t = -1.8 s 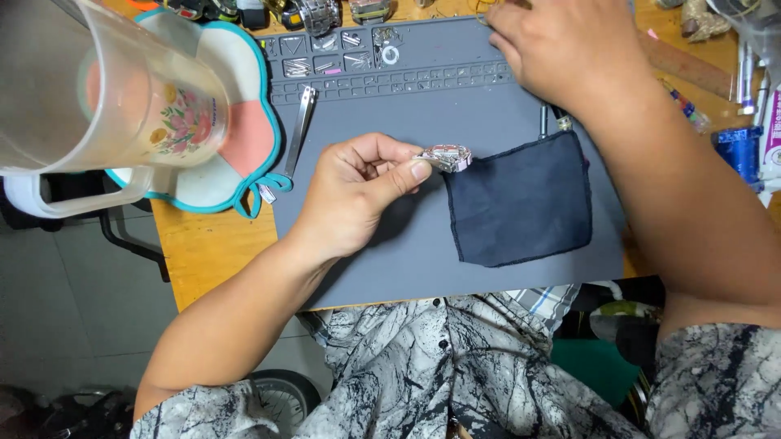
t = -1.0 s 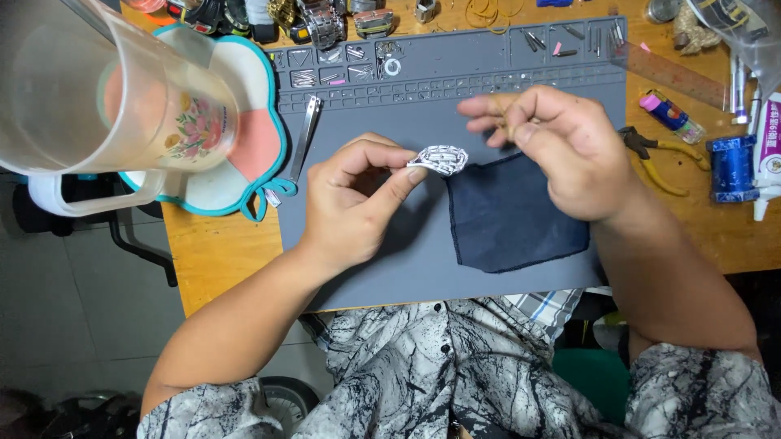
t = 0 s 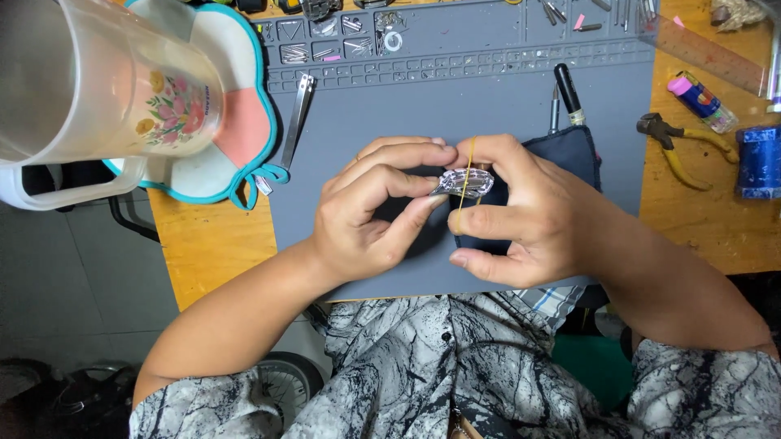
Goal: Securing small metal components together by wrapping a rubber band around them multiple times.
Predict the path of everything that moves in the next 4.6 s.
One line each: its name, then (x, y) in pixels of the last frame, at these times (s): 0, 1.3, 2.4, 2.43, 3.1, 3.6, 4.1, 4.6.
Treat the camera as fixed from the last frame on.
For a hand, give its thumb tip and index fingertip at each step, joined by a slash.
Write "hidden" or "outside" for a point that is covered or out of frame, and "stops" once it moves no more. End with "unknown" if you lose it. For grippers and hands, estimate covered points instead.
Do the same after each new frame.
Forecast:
stack of shiny teardrop-shaped metal components: (465, 183) (458, 212) (423, 172) (423, 169) (430, 166) (427, 151) (442, 178) (468, 240)
yellow rubber band: (466, 180) (463, 219) (419, 190) (420, 186) (426, 169) (424, 158) (440, 173) (475, 222)
left hand: (439, 197)/(432, 193) (431, 227)/(409, 226) (396, 183)/(382, 182) (396, 181)/(382, 182) (402, 175)/(391, 179) (401, 158)/(391, 168) (413, 179)/(409, 182) (438, 242)/(430, 230)
right hand: (454, 251)/(456, 227) (462, 296)/(442, 266) (421, 255)/(420, 238) (423, 251)/(419, 233) (442, 196)/(440, 185) (445, 189)/(434, 187) (464, 172)/(468, 183) (499, 170)/(523, 199)

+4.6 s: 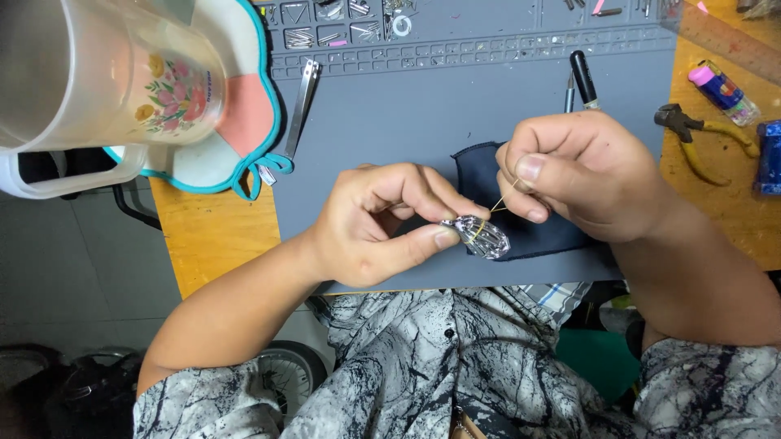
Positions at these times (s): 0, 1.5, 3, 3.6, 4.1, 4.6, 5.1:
stack of shiny teardrop-shaped metal components: (481, 237) (489, 210) (464, 182) (465, 173) (460, 169) (466, 203) (487, 212)
yellow rubber band: (488, 217) (486, 198) (471, 170) (467, 177) (454, 170) (468, 192) (486, 207)
left hand: (449, 237)/(442, 225) (464, 214)/(458, 210) (435, 190)/(423, 183) (437, 184)/(429, 175) (432, 172)/(428, 167) (435, 201)/(427, 193) (460, 216)/(459, 207)
right hand: (515, 163)/(539, 194) (524, 145)/(521, 177) (535, 180)/(517, 199) (481, 242)/(468, 234) (442, 215)/(434, 201) (501, 173)/(507, 194) (519, 182)/(510, 212)

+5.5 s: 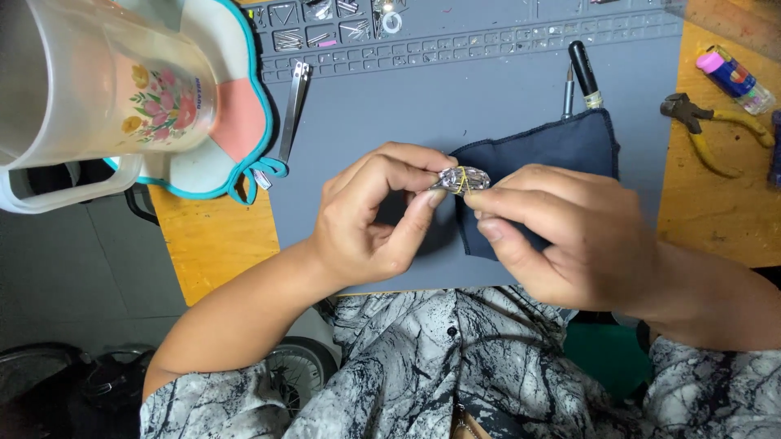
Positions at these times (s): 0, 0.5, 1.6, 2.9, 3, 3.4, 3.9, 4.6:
stack of shiny teardrop-shaped metal components: (463, 180) (438, 159) (455, 178) (438, 224) (447, 229) (451, 188) (434, 170) (432, 173)
yellow rubber band: (464, 182) (434, 158) (456, 180) (440, 213) (447, 219) (449, 188) (433, 172) (434, 175)
left hand: (435, 191)/(428, 187) (412, 166)/(405, 165) (430, 187)/(421, 183) (405, 210)/(401, 201) (414, 215)/(410, 203) (427, 192)/(421, 186) (405, 181)/(397, 172) (404, 188)/(396, 179)
right hand: (486, 221)/(471, 201) (441, 209)/(431, 183) (504, 251)/(493, 236) (572, 178)/(545, 125) (601, 189)/(563, 118) (533, 284)/(520, 249) (454, 262)/(437, 257) (452, 257)/(447, 257)

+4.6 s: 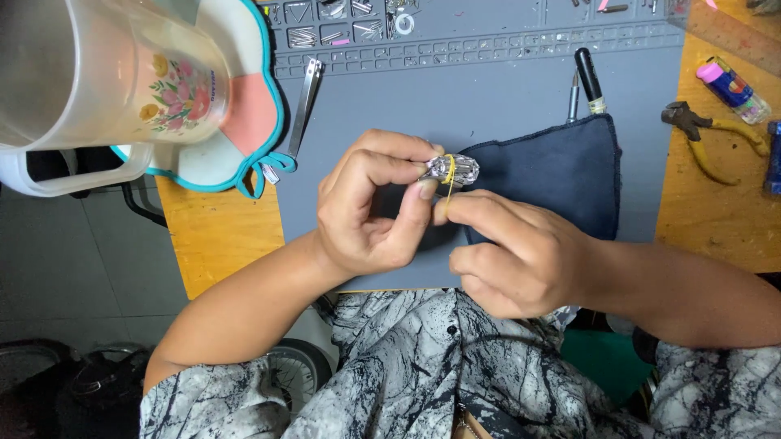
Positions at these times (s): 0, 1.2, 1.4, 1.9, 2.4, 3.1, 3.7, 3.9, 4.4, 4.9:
stack of shiny teardrop-shaped metal components: (453, 169) (470, 177) (468, 164) (470, 165) (461, 177) (447, 162) (444, 178) (439, 186) (432, 195) (452, 198)
yellow rubber band: (451, 173) (460, 173) (456, 163) (459, 176) (456, 189) (470, 182) (477, 196) (471, 201) (470, 190) (505, 174)
left hand: (425, 184)/(417, 175) (437, 174)/(436, 173) (440, 165)/(439, 153) (452, 180)/(478, 128) (449, 192)/(485, 159) (435, 176)/(466, 135) (427, 197)/(458, 150) (421, 205)/(454, 156) (433, 209)/(443, 177) (456, 200)/(486, 199)
right hand: (467, 253)/(462, 254) (472, 188)/(472, 149) (467, 175)/(467, 152) (469, 177)/(465, 173) (462, 189)/(481, 185) (540, 263)/(530, 207) (545, 236)/(546, 215) (560, 224)/(557, 209) (654, 115)/(599, 75) (683, 161)/(590, 1)

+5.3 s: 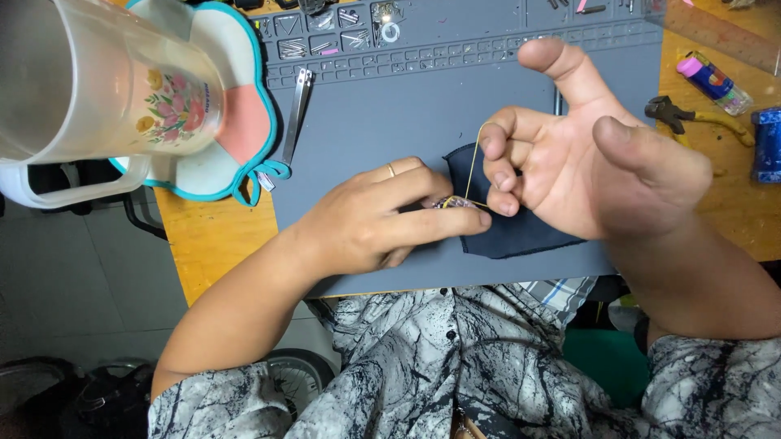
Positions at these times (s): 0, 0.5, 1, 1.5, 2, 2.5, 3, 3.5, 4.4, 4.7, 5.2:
stack of shiny teardrop-shaped metal components: (453, 204) (458, 203) (459, 200) (463, 207) (459, 180) (456, 176) (459, 170) (449, 197) (449, 178) (442, 168) (442, 163)
yellow rubber band: (469, 189) (479, 178) (480, 177) (453, 206) (464, 171) (451, 177) (452, 175) (449, 211) (452, 197) (456, 188) (472, 179)
left hand: (434, 205)/(478, 217) (440, 209)/(470, 218) (441, 208)/(470, 220) (452, 224)/(440, 175) (442, 190)/(456, 161) (429, 184)/(438, 153) (439, 188)/(440, 152) (438, 218)/(472, 169) (445, 200)/(461, 166) (442, 192)/(457, 159) (443, 180)/(455, 153)
right hand: (607, 131)/(527, 57) (616, 167)/(529, 51) (600, 177)/(526, 56) (470, 226)/(460, 153) (477, 202)/(477, 170) (476, 213)/(448, 231) (459, 216)/(462, 216) (456, 224)/(462, 228) (444, 217)/(465, 210) (460, 206)/(484, 202) (505, 202)/(524, 208)

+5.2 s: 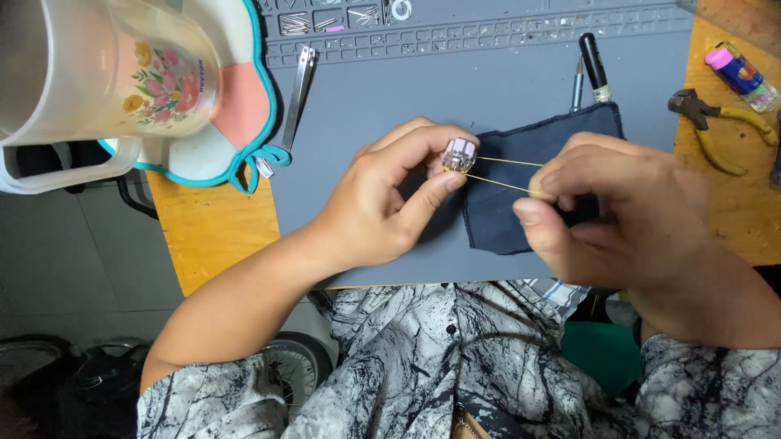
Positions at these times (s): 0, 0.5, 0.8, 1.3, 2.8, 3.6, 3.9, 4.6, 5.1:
stack of shiny teardrop-shaped metal components: (459, 156) (445, 175) (461, 182) (489, 189) (456, 156) hidden hidden (451, 242) (460, 236)
yellow rubber band: (491, 174) (489, 163) (501, 168) (500, 174) (450, 170) hidden hidden (412, 250) (439, 235)
left hand: (459, 174)/(474, 145) (437, 178)/(449, 149) (443, 183)/(452, 162) (464, 200)/(468, 187) (442, 176)/(443, 132) (413, 209)/(439, 217) (417, 226)/(399, 228) (420, 242)/(447, 240) (432, 222)/(446, 244)
right hand: (526, 200)/(545, 207) (683, 182)/(609, 59) (647, 170)/(583, 52) (489, 209)/(526, 110) (506, 235)/(490, 263) (482, 257)/(427, 234) (410, 207)/(388, 198) (399, 202)/(380, 170) (483, 256)/(475, 205)

